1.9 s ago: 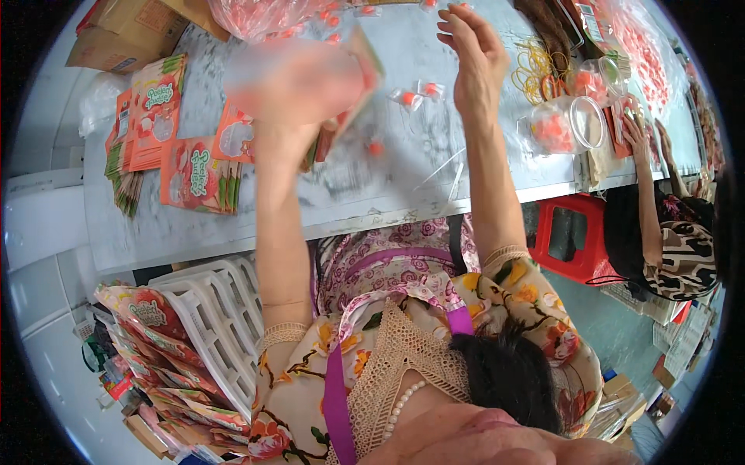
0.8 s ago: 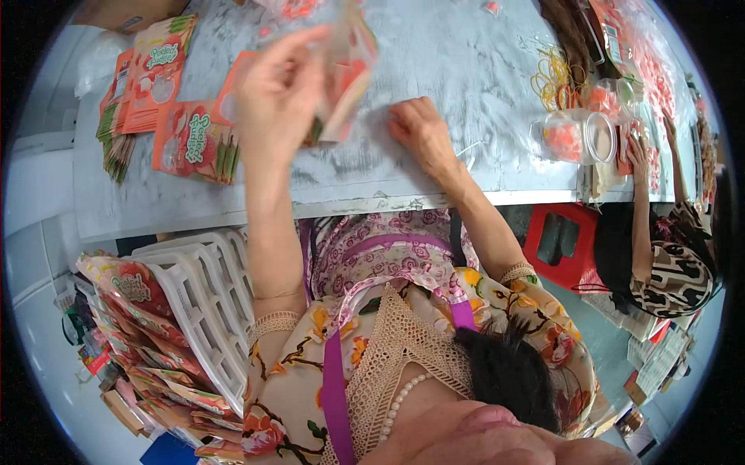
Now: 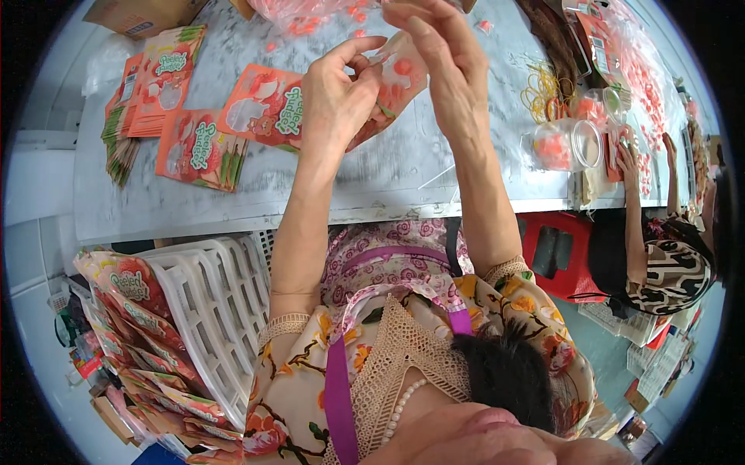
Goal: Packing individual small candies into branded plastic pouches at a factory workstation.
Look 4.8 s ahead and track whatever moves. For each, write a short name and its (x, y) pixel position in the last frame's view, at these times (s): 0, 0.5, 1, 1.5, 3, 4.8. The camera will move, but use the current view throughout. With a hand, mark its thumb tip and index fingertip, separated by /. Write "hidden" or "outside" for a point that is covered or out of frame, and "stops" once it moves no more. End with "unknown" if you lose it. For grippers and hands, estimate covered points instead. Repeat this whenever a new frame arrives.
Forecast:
orange branded candy pouch: (393, 81) (395, 81) (410, 80) (399, 102) (415, 161) (136, 443)
left hand: (369, 69)/(378, 44) (336, 60)/(333, 47) (359, 74)/(367, 74) (381, 105)/(387, 93) (392, 146)/(395, 139) unknown
right hand: (418, 19)/(420, 4) (445, 102)/(448, 97) (455, 84)/(454, 83) (459, 92)/(459, 91) (441, 151)/(441, 129) (146, 408)/(122, 418)

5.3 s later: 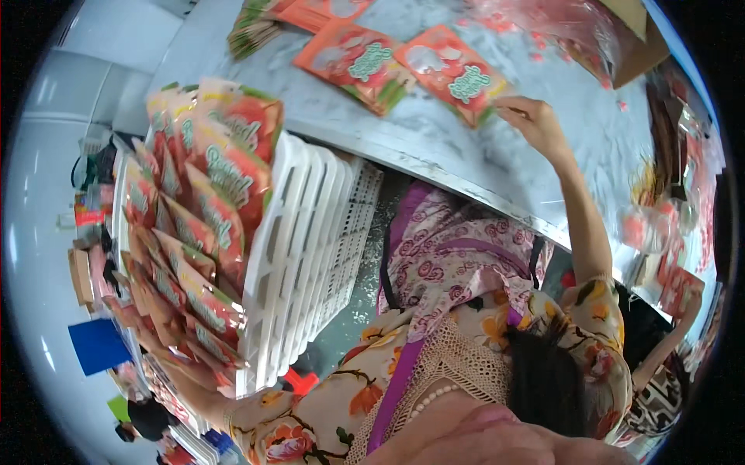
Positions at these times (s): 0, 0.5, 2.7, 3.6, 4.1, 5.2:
orange branded candy pouch: (452, 73) (449, 85) (430, 73) stops
small handful of wrapped orange candies: hidden hidden (556, 140) (575, 156) (592, 177) (592, 177)
left hand: (121, 318)/(110, 313) (303, 335)/(310, 318) unknown
right hand: (504, 113)/(498, 103) (466, 98)/(475, 66) (569, 107)/(563, 100) (562, 162)/(568, 139) (623, 192)/(617, 180) (547, 119)/(538, 99)

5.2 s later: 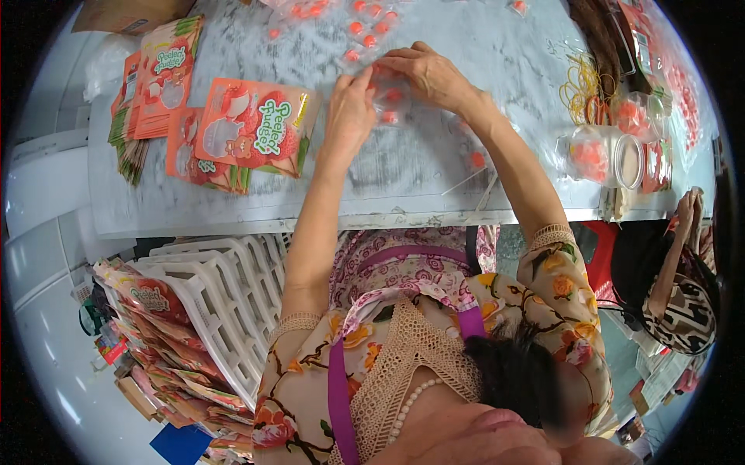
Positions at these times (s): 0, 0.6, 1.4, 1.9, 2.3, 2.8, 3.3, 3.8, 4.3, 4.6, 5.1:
orange branded candy pouch: (256, 126) (256, 126) (256, 126) (256, 121) (263, 117) (277, 121) (286, 122) (287, 122) (306, 134) (268, 113) (321, 99)
large handful of wrapped orange candies: (368, 27) (369, 23) (365, 60) (410, 119) (408, 133) (408, 133) (408, 133) (408, 133) (408, 133) (419, 135) (420, 130)
left hand: (370, 92)/(371, 71) (344, 37)/(352, 19) (344, 67)/(345, 38) (330, 141)/(319, 111) (301, 154)/(290, 131) (313, 157)/(300, 161) (318, 148)/(320, 152) (308, 154)/(310, 145) (265, 140)/(277, 119) (242, 134)/(255, 110) (307, 109)/(316, 87)
right hand: (410, 75)/(385, 62) (423, 26)/(401, 8) (395, 48)/(369, 34) (452, 102)/(429, 87) (373, 141)/(346, 131) (336, 158)/(312, 147) (339, 153)/(325, 143) (343, 171)/(330, 161) (365, 182)/(344, 168) (391, 170)/(378, 118) (410, 128)/(409, 119)

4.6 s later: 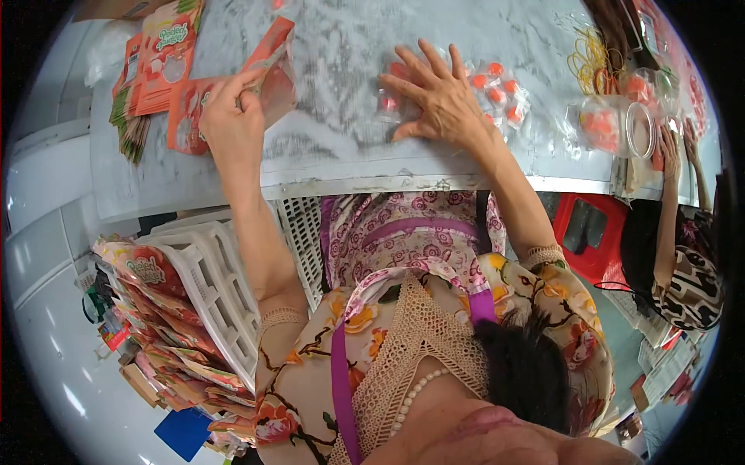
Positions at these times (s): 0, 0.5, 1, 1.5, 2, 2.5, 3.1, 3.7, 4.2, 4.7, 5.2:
orange branded candy pouch: (270, 76) (324, 60) (346, 54) (342, 55) (342, 71) (340, 63) (371, 75) (281, 76) (321, 68) (359, 58) (403, 47)
large handful of wrapped orange candies: (425, 91) (426, 88) (436, 32) (415, 53) (422, 72) hidden hidden hidden hidden hidden hidden
small handful of wrapped orange candies: (501, 95) (501, 95) (501, 95) (501, 95) (501, 95) (501, 95) (501, 95) (501, 95) (485, 96) (499, 78) (447, 16)
left hand: (242, 93)/(256, 69) (310, 67)/(318, 46) (378, 56)/(385, 41) (371, 49)/(383, 31) (394, 57)/(405, 43) (393, 46)/(399, 34) (349, 34)/(364, 22) (244, 62)/(250, 42) (297, 53)/(298, 35) (338, 40)/(340, 22) (386, 34)/(393, 12)
right hand: (396, 132)/(383, 79) (416, 89)/(414, 80) outside (418, 35)/(429, 20) (419, 29)/(427, 21) (424, 32)/(427, 14) (355, 9)/outside (348, 118)/(351, 84) (457, 114)/(470, 69) (470, 69)/(475, 67) outside

